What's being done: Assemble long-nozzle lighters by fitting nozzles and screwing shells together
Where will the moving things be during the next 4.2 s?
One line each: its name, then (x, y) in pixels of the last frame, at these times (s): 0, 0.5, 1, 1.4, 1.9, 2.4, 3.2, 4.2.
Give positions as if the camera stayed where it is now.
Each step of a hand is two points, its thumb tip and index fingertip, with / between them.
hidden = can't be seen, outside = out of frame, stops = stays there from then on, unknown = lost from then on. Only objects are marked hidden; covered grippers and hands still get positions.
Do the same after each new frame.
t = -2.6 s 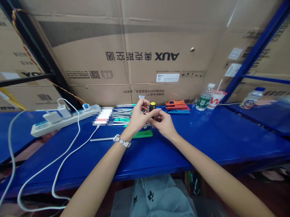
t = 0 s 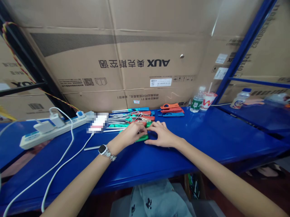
green long-nozzle lighter: (140, 139) (136, 136) (130, 140) (129, 141) (126, 141) (137, 123) (142, 140) (146, 143)
left hand: (147, 133)/(147, 136) (145, 127)/(145, 129) (132, 129)/(132, 131) (129, 128)/(130, 131) (125, 124)/(128, 125) (116, 112)/(116, 113) (130, 115)/(131, 119) (124, 106)/(126, 110)
right hand: (145, 142)/(146, 133) (145, 138)/(145, 132) (147, 144)/(149, 137) (138, 146)/(138, 136) (130, 146)/(133, 138) (139, 125)/(138, 129) (130, 123)/(133, 129) (134, 124)/(134, 131)

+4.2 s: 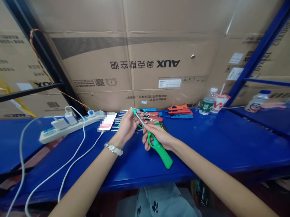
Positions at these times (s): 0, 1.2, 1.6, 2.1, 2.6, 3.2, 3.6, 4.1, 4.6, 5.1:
green long-nozzle lighter: (156, 145) (157, 142) (155, 134) (153, 130) (148, 129) (149, 122) (148, 118) (147, 114) (144, 115) (143, 112)
left hand: (134, 106)/(135, 111) (133, 126)/(133, 122) (151, 123)/(146, 121) (153, 128)/(152, 121) (147, 124)/(145, 119) (145, 114)/(145, 114) (144, 110)/(142, 112) (141, 111)/(138, 114) (137, 111)/(134, 113) (134, 109)/(132, 112)
right hand: (143, 125)/(143, 132) (145, 125)/(145, 129) (148, 121)/(144, 117) (147, 121)/(145, 114) (147, 128)/(143, 119) (146, 120)/(142, 114) (145, 114)/(141, 111) (145, 109)/(140, 109) (145, 111)/(139, 106) (145, 111)/(140, 105)

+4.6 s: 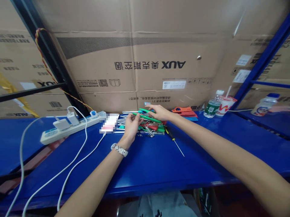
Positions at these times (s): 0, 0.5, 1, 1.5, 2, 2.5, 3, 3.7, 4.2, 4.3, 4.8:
green long-nozzle lighter: (148, 116) (147, 114) (146, 113) (154, 116) (175, 114) (183, 112) (182, 114) (178, 117) (181, 118) (181, 117) (182, 119)
left hand: (141, 113)/(138, 115) (139, 111)/(136, 114) (137, 108)/(135, 112) (148, 112)/(145, 113) (171, 114)/(166, 115) (175, 114)/(176, 112) (172, 117)/(175, 118) (167, 124)/(168, 125) (165, 127)/(165, 128) (161, 127)/(162, 127) (149, 128)/(151, 126)
right hand: (149, 113)/(143, 107) (148, 112)/(143, 106) (149, 114)/(142, 106) (150, 113)/(146, 113) (172, 123)/(165, 112) (187, 117)/(179, 112) (184, 119)/(178, 111) (183, 122)/(180, 118) (181, 123)/(180, 123) (178, 121)/(176, 122) (154, 113)/(150, 111)

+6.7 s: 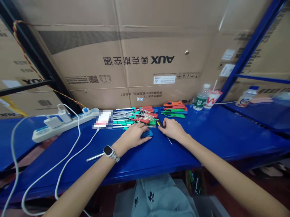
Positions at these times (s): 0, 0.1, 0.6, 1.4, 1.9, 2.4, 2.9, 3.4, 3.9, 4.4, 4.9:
black and yellow screwdriver: (161, 127) (161, 126) (149, 109) (150, 115) (149, 115) (151, 115) (144, 114) (145, 115) (145, 114) (147, 114) (144, 113)
blue long-nozzle lighter: (144, 135) (145, 134) (140, 136) (139, 136) (139, 136) (140, 136) (133, 139) stops
left hand: (150, 138)/(148, 133) (151, 137)/(149, 133) (148, 137)/(147, 133) (147, 138)/(146, 133) (148, 137)/(148, 132) (147, 132)/(146, 126) (153, 110)/(146, 110) (153, 111)/(147, 110) (153, 110)/(148, 111) (151, 110)/(150, 107) (150, 109)/(145, 107)
right hand: (159, 127)/(163, 126) (160, 127)/(165, 127) (145, 114)/(148, 112) (145, 120)/(145, 118) (140, 120)/(149, 119) (145, 121)/(146, 120) (139, 122)/(144, 120) stops

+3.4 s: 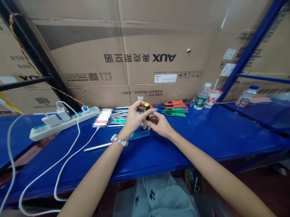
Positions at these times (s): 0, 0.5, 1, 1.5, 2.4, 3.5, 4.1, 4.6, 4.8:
left hand: (155, 109)/(149, 108) (155, 108)/(150, 109) (154, 108)/(152, 105) (152, 107)/(147, 105) (152, 107)/(154, 103) (152, 107)/(150, 104) (154, 108)/(147, 104) (154, 108)/(147, 103) (151, 106)/(149, 105)

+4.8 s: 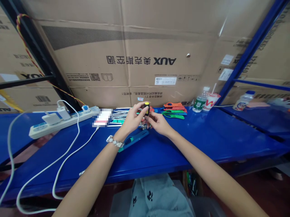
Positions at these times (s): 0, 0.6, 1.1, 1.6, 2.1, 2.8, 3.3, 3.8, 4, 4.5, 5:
black and yellow screwdriver: (147, 112) (147, 111) (161, 123) (160, 125) hidden hidden hidden hidden (159, 124) stops
blue long-nozzle lighter: (133, 139) (133, 139) (133, 139) (133, 139) (135, 139) (133, 139) (137, 128) (146, 132) (144, 132) (145, 134) (154, 124)
left hand: (150, 108)/(149, 106) (151, 109)/(145, 106) (148, 129)/(148, 130) (148, 130)/(148, 131) (147, 130)/(147, 131) (146, 127)/(147, 129) (149, 111)/(148, 113) (142, 112)/(141, 115) (140, 113)/(138, 116) (139, 115)/(137, 121) (137, 126)/(138, 123)
right hand: (142, 118)/(142, 118) (142, 118)/(143, 117) (157, 119)/(162, 125) (158, 124)/(162, 128) (152, 132)/(149, 128) (145, 135)/(145, 129) (149, 114)/(148, 115) (142, 111)/(144, 114) (139, 111)/(142, 116) (140, 113)/(143, 117) (164, 105)/(163, 109)

